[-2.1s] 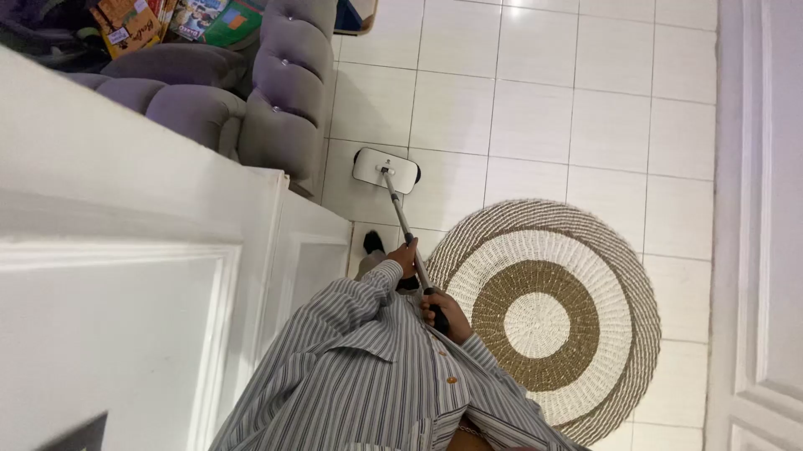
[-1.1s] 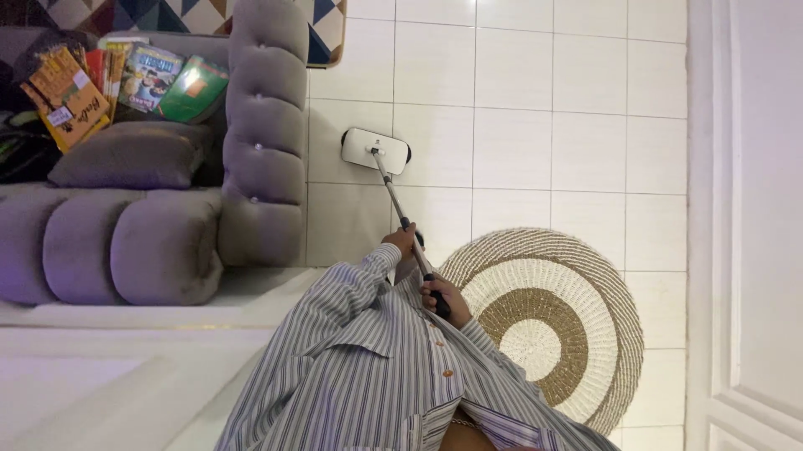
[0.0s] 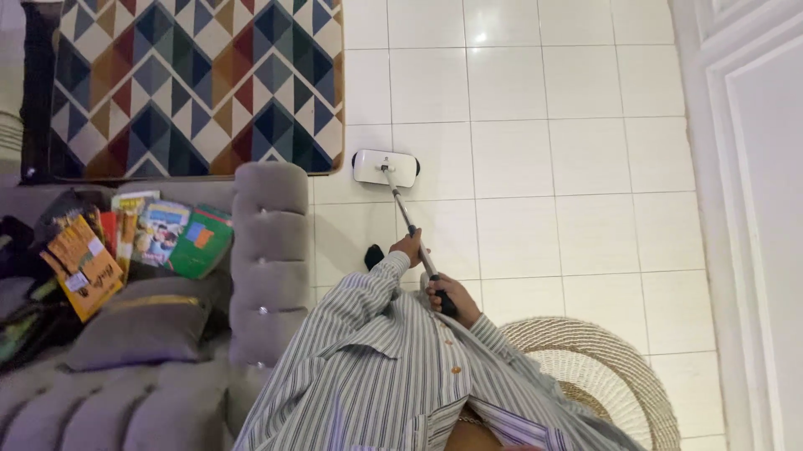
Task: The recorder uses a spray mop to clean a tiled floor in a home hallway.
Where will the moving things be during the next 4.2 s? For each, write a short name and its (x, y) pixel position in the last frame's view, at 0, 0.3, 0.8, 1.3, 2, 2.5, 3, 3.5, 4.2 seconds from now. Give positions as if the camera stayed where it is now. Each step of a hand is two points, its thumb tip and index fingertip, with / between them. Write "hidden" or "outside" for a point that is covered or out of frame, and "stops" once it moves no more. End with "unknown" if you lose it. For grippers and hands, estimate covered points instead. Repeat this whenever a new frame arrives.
white flat-head mop with metal pole: (399, 200) (382, 165) (381, 115) (382, 87) (360, 62) (357, 51) (369, 31) (372, 9) outside
left hand: (429, 251)/(418, 226) (411, 222)/(403, 199) (404, 184)/(403, 156) (406, 161)/(406, 134) (380, 138)/(383, 112) (376, 125)/(383, 101) (393, 105)/(393, 81) (393, 85)/(393, 61) (369, 66)/(376, 41)
right hand: (432, 283)/(432, 282) (409, 245)/(411, 246) (409, 183)/(410, 184) (415, 150)/(416, 153) (377, 129)/(379, 133) (376, 110)/(377, 112) (393, 85)/(397, 87) (393, 64)/(397, 66) (366, 41)/(367, 45)

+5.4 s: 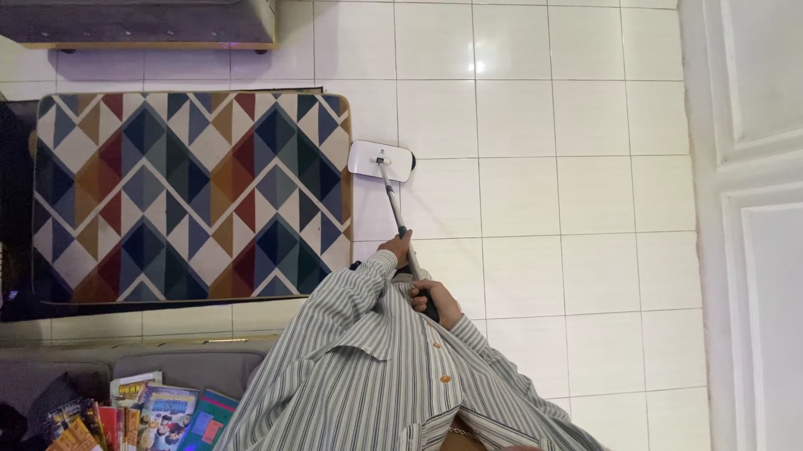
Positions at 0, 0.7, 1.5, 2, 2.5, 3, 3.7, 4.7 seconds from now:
white flat-head mop with metal pole: (390, 193) (392, 184) (384, 146) (368, 104) (377, 64) (396, 22) outside outside
left hand: (409, 260)/(409, 228) (410, 252)/(410, 221) (386, 215)/(394, 189) (370, 177)/(384, 156) (394, 141)/(400, 112) (411, 102)/(408, 78) (405, 31)/(405, 11) outside
right hand: (416, 281)/(419, 290) (417, 271)/(421, 280) (386, 229)/(390, 240) (363, 180)/(366, 186) (394, 133)/(399, 142) (406, 93)/(408, 98) outside outside

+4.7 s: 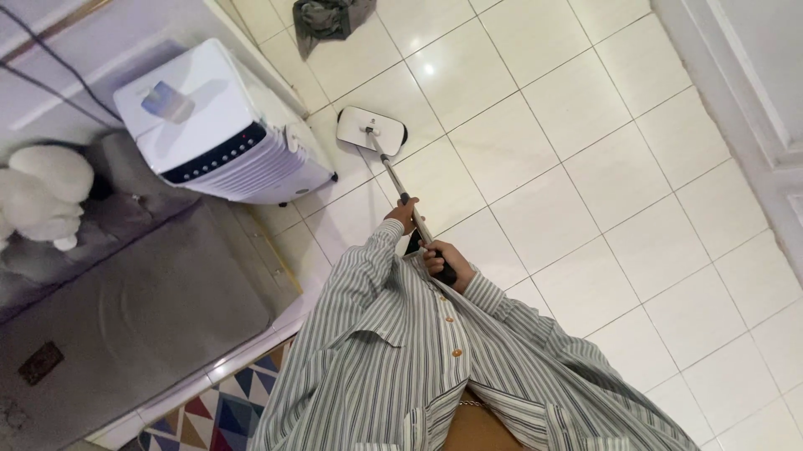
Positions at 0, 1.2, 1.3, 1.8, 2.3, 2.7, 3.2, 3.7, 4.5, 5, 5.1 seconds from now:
white flat-head mop with metal pole: (388, 167) (438, 49) (449, 35) outside outside outside outside outside outside outside outside
left hand: (422, 216)/(416, 197) (437, 124)/(444, 114) (446, 113)/(452, 103) (487, 66)/(493, 54) (516, 24)/(526, 17) outside outside outside outside outside outside
right hand: (428, 244)/(421, 243) (440, 114)/(432, 110) (448, 101)/(439, 97) (479, 28)/(477, 30) outside outside outside outside outside outside outside

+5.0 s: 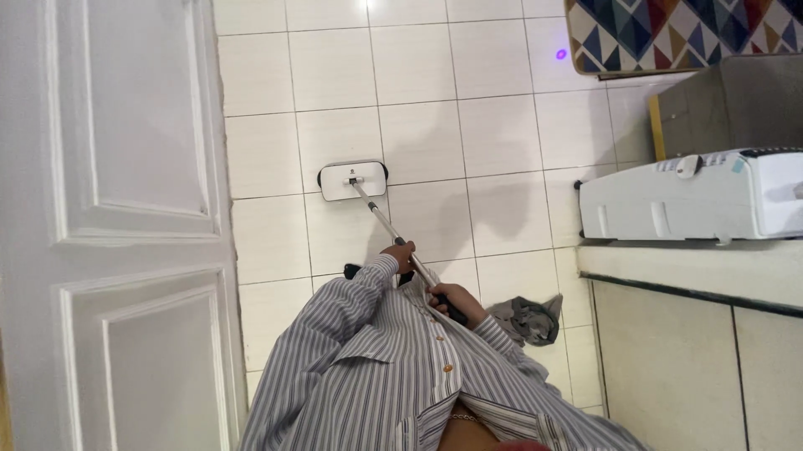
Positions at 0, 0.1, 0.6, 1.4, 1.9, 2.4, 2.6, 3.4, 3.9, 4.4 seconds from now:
white flat-head mop with metal pole: (376, 210) (383, 216) (381, 220) (336, 204) (352, 182) (343, 145) (332, 129) (315, 83) (320, 61) (294, 30)
left hand: (415, 268)/(411, 252) (421, 275)/(416, 257) (410, 280)/(409, 245) (344, 278)/(334, 256) (392, 242)/(387, 234) (378, 216)/(378, 205) (360, 199)/(363, 190) (358, 158)/(360, 149) (374, 119)/(376, 114) (339, 91)/(339, 79)
right hand: (435, 287)/(429, 293) (439, 295)/(433, 300) (423, 305)/(422, 314) (358, 296)/(357, 296) (389, 269)/(390, 273) (378, 233)/(379, 236) (358, 215)/(358, 218) (356, 156)/(356, 162) (387, 120)/(385, 127) (347, 90)/(344, 96)

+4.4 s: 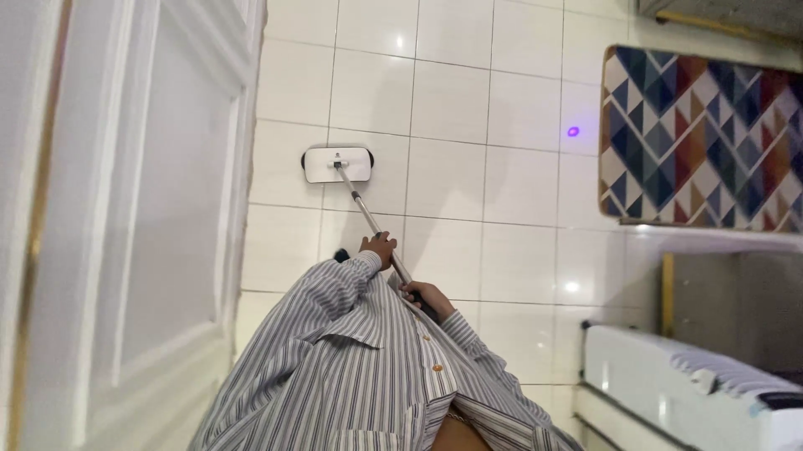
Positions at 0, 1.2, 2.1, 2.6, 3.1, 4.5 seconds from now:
white flat-head mop with metal pole: (359, 200) (338, 110) (289, 32) outside outside outside
left hand: (391, 261)/(393, 245) (377, 181)/(374, 153) (308, 110)/(317, 88) (330, 63)/(326, 47) (316, 16)/outside outside
right hand: (406, 287)/(401, 289) (392, 183)/(393, 191) (305, 98)/(302, 101) (318, 31)/(318, 34) outside outside

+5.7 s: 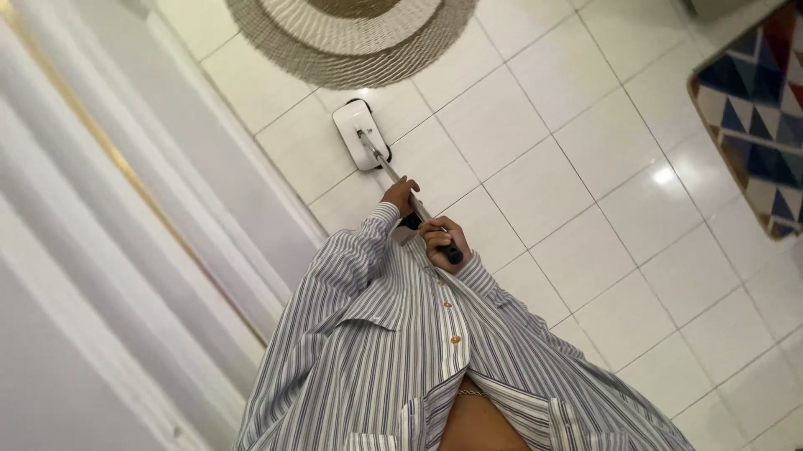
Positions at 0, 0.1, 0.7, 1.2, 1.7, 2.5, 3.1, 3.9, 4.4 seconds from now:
white flat-head mop with metal pole: (384, 163) (394, 154) (371, 164) (428, 163) (492, 228) (541, 265) (560, 283) (575, 321) (604, 338)
left hand: (416, 205)/(416, 189) (422, 202)/(426, 185) (407, 210)/(408, 197) (413, 211)/(421, 208) (450, 242)/(469, 247) (485, 248)/(498, 262) (505, 252)/(514, 264) (512, 285)/(521, 296) (545, 292)/(549, 308)
right hand: (433, 220)/(438, 225) (445, 212)/(445, 217) (416, 206)/(416, 212) (426, 203)/(421, 201) (483, 239)/(477, 243) (514, 223)/(508, 219) (527, 233)/(525, 224) (541, 279)/(536, 273) (578, 291)/(575, 284)

